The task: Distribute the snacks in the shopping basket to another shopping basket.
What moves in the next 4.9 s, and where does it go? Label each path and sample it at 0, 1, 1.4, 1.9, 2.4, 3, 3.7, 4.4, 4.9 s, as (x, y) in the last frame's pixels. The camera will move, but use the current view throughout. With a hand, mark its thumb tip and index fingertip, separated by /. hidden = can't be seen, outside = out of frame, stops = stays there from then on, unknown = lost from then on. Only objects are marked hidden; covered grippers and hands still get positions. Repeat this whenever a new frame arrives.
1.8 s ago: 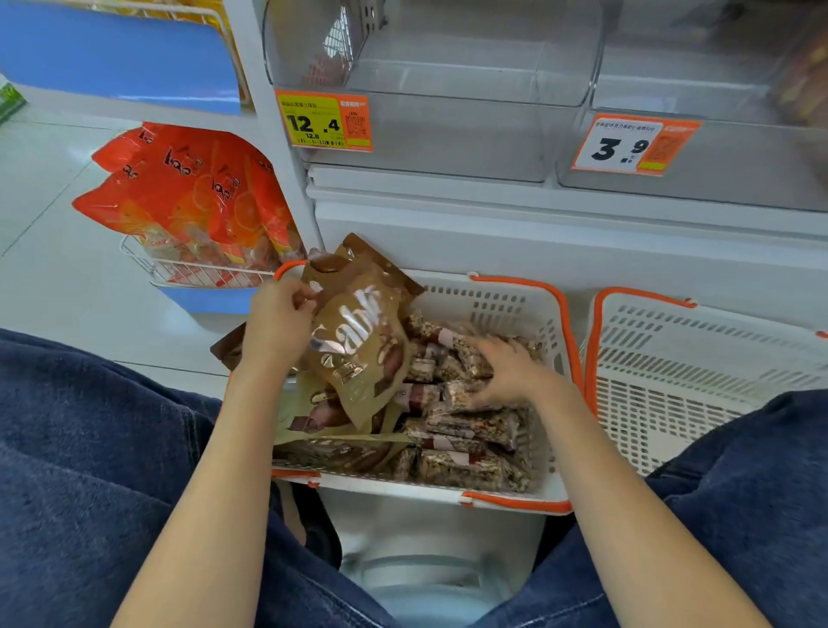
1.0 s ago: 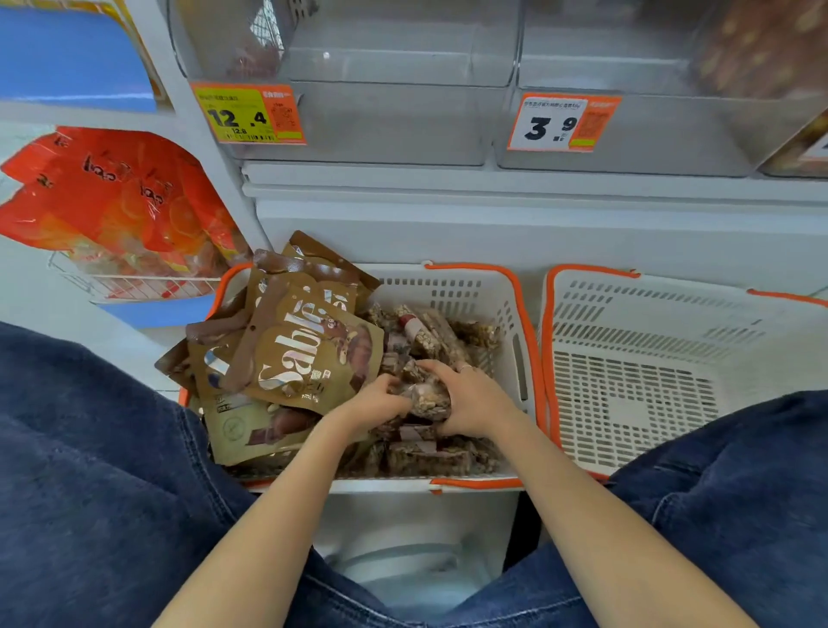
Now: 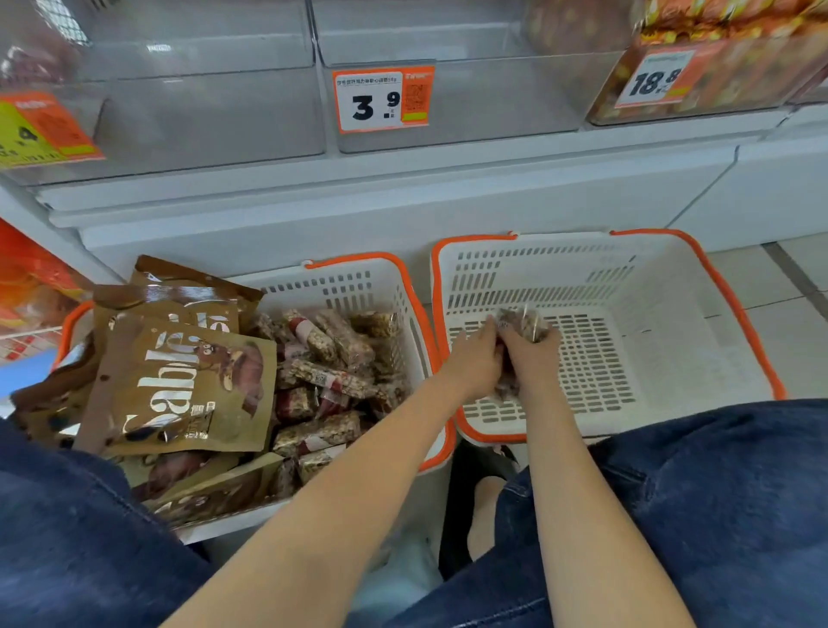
white basket with orange rim: (259, 388) (81, 451) (96, 434) stops
white basket with orange rim: (595, 334) (470, 342) (489, 335) stops
handful of wrapped nut bars: (515, 343) (411, 376) (411, 376) (411, 376) (411, 376) (411, 376) hidden hidden hidden
handful of wrapped nut bars: hidden hidden hidden (173, 386) (185, 396) (193, 409) (321, 329) (371, 369) (364, 361)
left hand: (498, 344)/(493, 314) (331, 443)/(288, 378) (290, 414)/(289, 372) (182, 406)/(149, 422) (135, 416)/(120, 427) (138, 399)/(122, 408) (335, 324)/(271, 302) (333, 376)/(338, 350) (191, 450)/(136, 486)
right hand: (496, 325)/(536, 322) (275, 398)/(309, 403) (280, 368)/(306, 348) (160, 399)/(178, 339) (173, 406)/(199, 362) (167, 434)/(180, 383) (333, 334)/(348, 300) (381, 368)/(384, 352) (211, 367)/(195, 322)

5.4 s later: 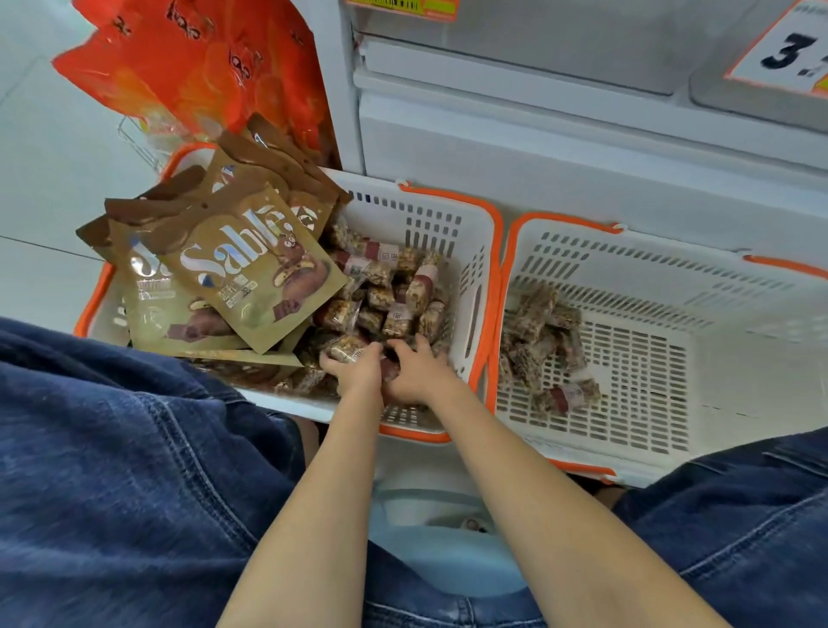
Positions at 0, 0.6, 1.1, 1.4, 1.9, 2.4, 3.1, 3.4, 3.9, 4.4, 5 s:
handful of wrapped nut bars: (369, 360) (379, 363) (405, 314) (479, 260) (562, 335) (560, 339) hidden hidden hidden hidden hidden
handful of wrapped nut bars: hidden hidden hidden hidden hidden (364, 265) (364, 265) (358, 267) (364, 266) (416, 257) (574, 299)
left hand: (380, 343)/(325, 356) (392, 342)/(345, 362) (418, 295)/(358, 297) (513, 273)/(448, 233) (534, 334)/(532, 313) (382, 347)/(364, 322) (349, 318)/(334, 261) (340, 313)/(339, 269) (359, 316)/(356, 277) (409, 309)/(403, 260) (550, 344)/(592, 299)
right hand: (379, 381)/(391, 340) (402, 388)/(396, 350) (410, 344)/(434, 294) (467, 318)/(517, 281) (539, 350)/(588, 331) (416, 317)/(413, 263) (369, 307)/(360, 233) (367, 303)/(358, 237) (375, 297)/(387, 237) (415, 293)/(447, 230) (568, 319)/(604, 297)

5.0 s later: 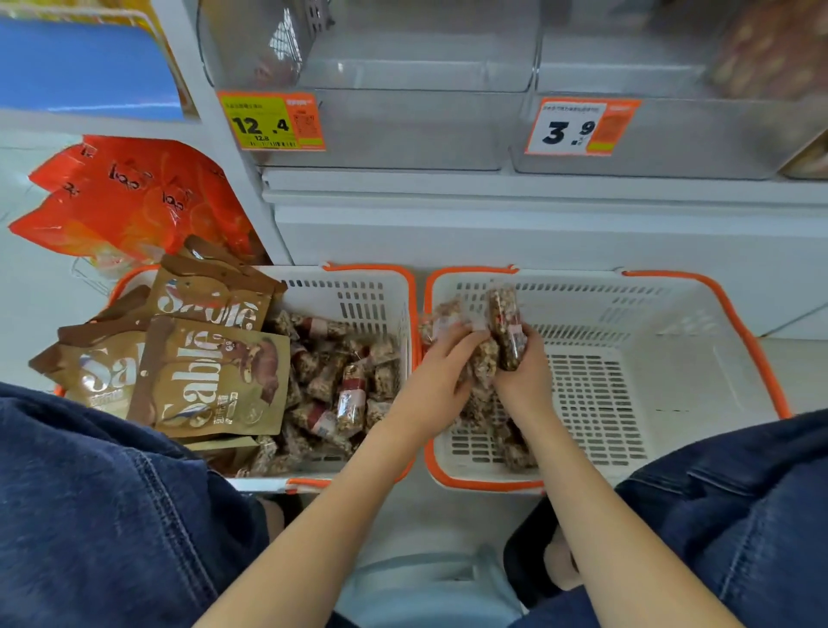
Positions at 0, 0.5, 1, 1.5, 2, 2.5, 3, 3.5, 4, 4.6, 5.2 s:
handful of wrapped nut bars: (481, 334) (478, 358) (474, 360) (474, 360) hidden hidden hidden hidden hidden hidden hidden
handful of wrapped nut bars: hidden hidden (375, 338) (378, 340) (359, 321) (403, 299) (474, 372) (474, 357) (471, 353) (471, 353) hidden
handful of wrapped nut bars: hidden hidden hidden hidden hidden hidden hidden (375, 407) (375, 407) (373, 403) (397, 355)
left hand: (463, 375)/(486, 330) (408, 378)/(379, 360) (390, 382)/(370, 321) (385, 354)/(379, 311) (372, 337)/(346, 297) (425, 321)/(373, 287) (487, 417)/(476, 363) (351, 442)/(357, 380) (375, 460)/(386, 384) (393, 430)/(379, 380) (390, 331)/(393, 332)
right hand: (478, 352)/(505, 327) (459, 372)/(467, 341) (451, 394)/(466, 370) (449, 394)/(466, 370) (447, 361)/(459, 337) (432, 326)/(426, 320) (473, 351)/(484, 331) (486, 358)/(480, 346) (481, 362)/(476, 352) (480, 357)/(479, 348) (393, 356)/(412, 310)

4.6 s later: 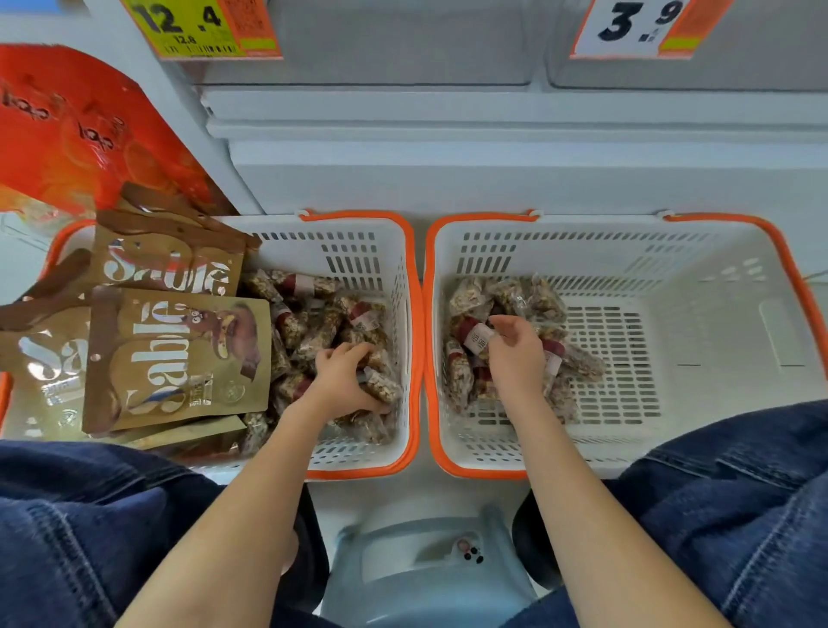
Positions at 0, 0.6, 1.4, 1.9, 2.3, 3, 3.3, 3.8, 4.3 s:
brown Sablé pouch: (179, 359) (179, 359) (179, 359) (179, 359) (179, 359) (179, 359) (179, 359) (179, 359) (329, 344)
handful of wrapped nut bars: (370, 375) (395, 332) (489, 319) (487, 315) (487, 315) hidden hidden hidden hidden
handful of wrapped nut bars: hidden hidden hidden (328, 313) (335, 309) (340, 272) (381, 244) (507, 306) (481, 297)
left hand: (393, 405)/(375, 347) (386, 308)/(390, 304) (338, 359)/(325, 318) (383, 354)/(344, 301) (374, 360)/(372, 301) (375, 298)/(339, 252) (426, 281)/(382, 216) (518, 356)/(513, 287) (283, 374)/(252, 375)
right hand: (491, 326)/(490, 314) (390, 338)/(411, 279) (484, 324)/(512, 288) (477, 340)/(505, 307) (479, 350)/(495, 319) (474, 320)/(475, 291) (444, 282)/(440, 250) (517, 302)/(521, 301) (466, 305)/(467, 264)

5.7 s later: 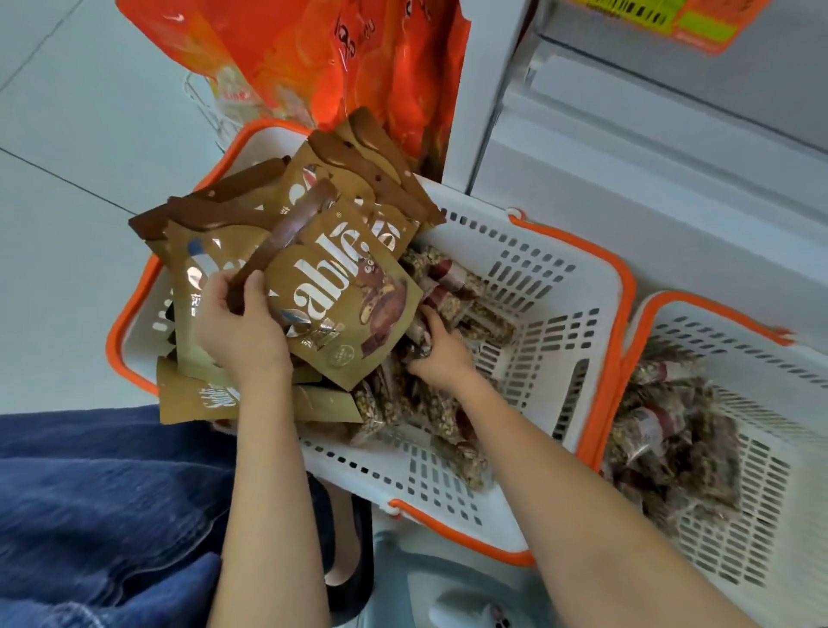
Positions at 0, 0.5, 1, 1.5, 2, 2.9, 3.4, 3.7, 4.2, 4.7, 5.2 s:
brown Sablé pouch: (334, 287) (334, 272) (321, 372) (260, 275) (218, 235) (233, 217) (244, 219) (245, 223) (251, 255) (296, 283) (248, 273)
handful of wrapped nut bars: (417, 337) (546, 387) (710, 420) (709, 407) hidden hidden hidden hidden hidden hidden hidden
handful of wrapped nut bars: hidden hidden hidden (440, 308) (417, 282) (416, 288) (415, 284) (437, 298) (586, 326) (664, 393) (661, 382)
left hand: (249, 272)/(254, 274) (239, 245)/(248, 239) (284, 234)/(281, 224) (183, 181)/(178, 175) (134, 182)/(144, 182) (158, 149)/(153, 151) (172, 144)/(170, 142) (167, 136)/(170, 135) (177, 167)/(176, 162) (240, 195)/(233, 187) (176, 202)/(176, 193)
right hand: (407, 363)/(420, 302) (525, 368)/(565, 310) (690, 446)/(755, 393) (449, 341)/(470, 252) (419, 310)/(417, 242) (414, 312)/(403, 253) (430, 302)/(381, 282) (462, 342)/(421, 294) (546, 381)/(621, 309) (658, 452)/(733, 365) (457, 430)/(440, 338)

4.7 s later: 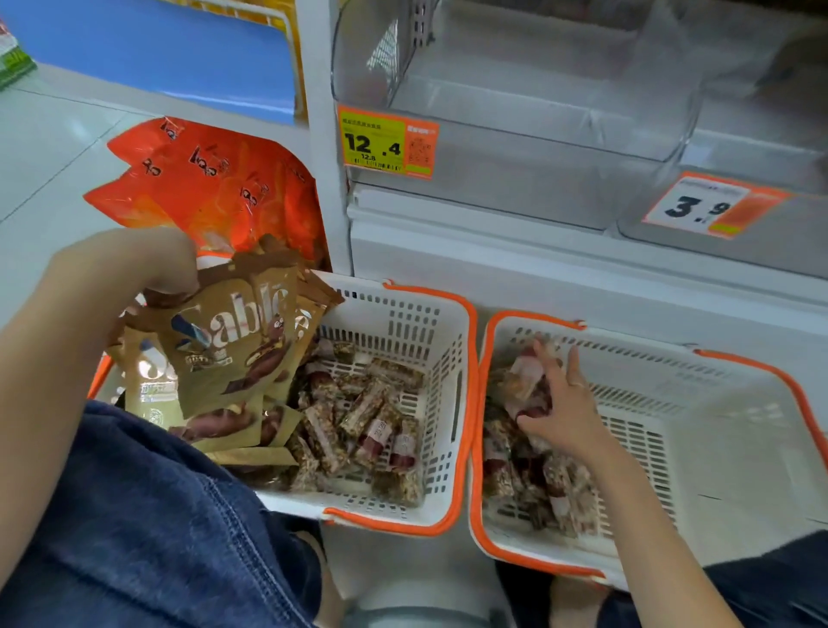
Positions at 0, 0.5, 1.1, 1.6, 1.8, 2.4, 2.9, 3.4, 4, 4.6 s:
brown Sablé pouch: (222, 330) (191, 331) (197, 328) (198, 322) (199, 326) (200, 338) (225, 329) (203, 311) (233, 334) (229, 343)
handful of wrapped nut bars: hidden (310, 444) (310, 444) (309, 456) (317, 449) (417, 375) (521, 377) (520, 411) stops
handful of wrapped nut bars: hidden hidden hidden hidden hidden hidden (323, 401) (321, 394) (323, 397) (398, 380)
left hand: (181, 286)/(176, 285) (137, 297)/(136, 293) (157, 280)/(152, 278) (156, 279)/(154, 273) (160, 282)/(158, 275) (154, 296)/(158, 284) (187, 286)/(186, 279) (150, 294)/(142, 288) (176, 308)/(174, 304) (167, 317)/(165, 312)
right hand: (513, 414)/(534, 340) (382, 456)/(352, 381) (312, 474)/(296, 428) (300, 489)/(294, 429) (317, 474)/(303, 427) (410, 402)/(405, 342) (479, 387)/(490, 357) (305, 413)/(331, 364) (296, 408)/(322, 365) (388, 384)/(405, 330)

